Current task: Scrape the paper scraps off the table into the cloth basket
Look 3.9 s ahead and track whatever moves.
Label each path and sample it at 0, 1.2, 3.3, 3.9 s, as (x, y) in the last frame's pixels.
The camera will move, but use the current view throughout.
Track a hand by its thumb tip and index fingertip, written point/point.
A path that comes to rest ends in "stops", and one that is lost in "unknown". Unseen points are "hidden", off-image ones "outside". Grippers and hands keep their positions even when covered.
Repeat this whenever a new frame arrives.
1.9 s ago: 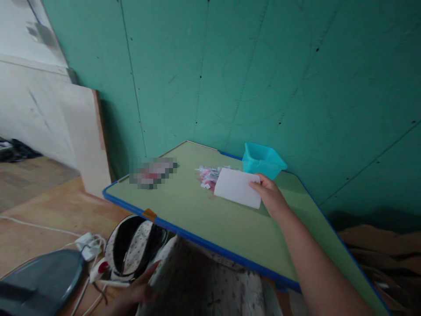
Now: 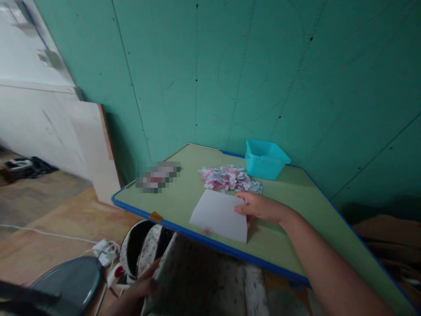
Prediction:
white plastic scraper: (220, 216) (209, 233) (239, 187) (228, 184)
patterned cloth basket: (207, 279) (208, 289) (221, 284) (221, 287)
small pink paper scrap: hidden hidden (214, 201) (214, 211)
left hand: (160, 288)/(168, 254) (159, 286)/(167, 258) (165, 296)/(176, 274) (166, 300)/(175, 264)
right hand: (235, 210)/(233, 207) (225, 227)/(227, 225) (251, 181)/(250, 181) (240, 183)/(238, 178)

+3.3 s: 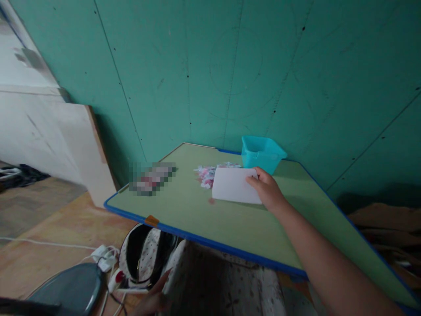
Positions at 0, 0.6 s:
white plastic scraper: (236, 185) (225, 182)
small pink paper scrap: (212, 201) (212, 211)
left hand: (166, 300)/(177, 276) (168, 304)/(176, 266)
right hand: (248, 178)/(248, 178) (237, 181)/(235, 176)

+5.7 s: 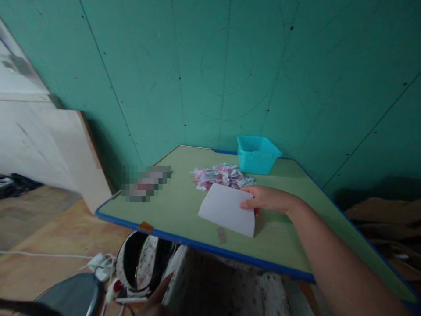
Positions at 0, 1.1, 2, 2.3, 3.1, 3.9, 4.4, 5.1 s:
white plastic scraper: (228, 209) (224, 216) (222, 220) (221, 220) (218, 228) (224, 206) (233, 176) (238, 173)
patterned cloth basket: hidden (222, 294) (223, 294) (222, 293) (218, 293) (224, 307) outside outside
small pink paper scrap: (222, 235) (218, 240) (214, 246) (214, 246) hidden hidden hidden hidden
right hand: (242, 209)/(233, 200) (239, 215)/(233, 209) (237, 218)/(231, 212) (236, 218)/(231, 212) (233, 226)/(228, 219) (236, 203)/(228, 194) (244, 177)/(242, 170) (249, 170)/(248, 164)

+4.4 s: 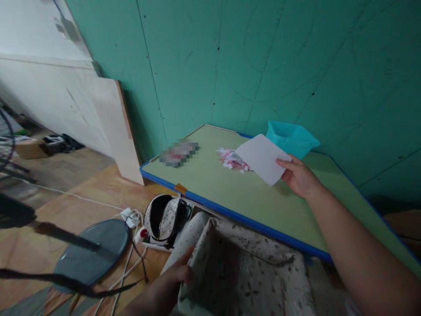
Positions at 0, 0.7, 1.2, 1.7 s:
patterned cloth basket: (242, 272) (245, 275) (260, 291) hidden
left hand: (192, 283)/(206, 244) (194, 287)/(206, 244) outside/(219, 261) unknown
right hand: (275, 161)/(274, 155) (283, 156)/(282, 149) unknown

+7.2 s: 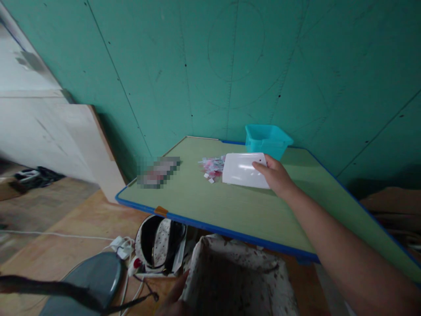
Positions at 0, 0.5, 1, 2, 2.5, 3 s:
white plastic scraper: (245, 170) (245, 175) (235, 178) (224, 184) (227, 194) (224, 196)
patterned cloth basket: hidden hidden (232, 278) hidden hidden (217, 263)
small pink paper scrap: hidden hidden (209, 206) (212, 220) hidden hidden
right hand: (254, 163)/(252, 162) (252, 166)/(249, 163) (244, 174)/(241, 169) (237, 182)/(234, 177) (240, 189)/(238, 183) (237, 191)/(234, 185)

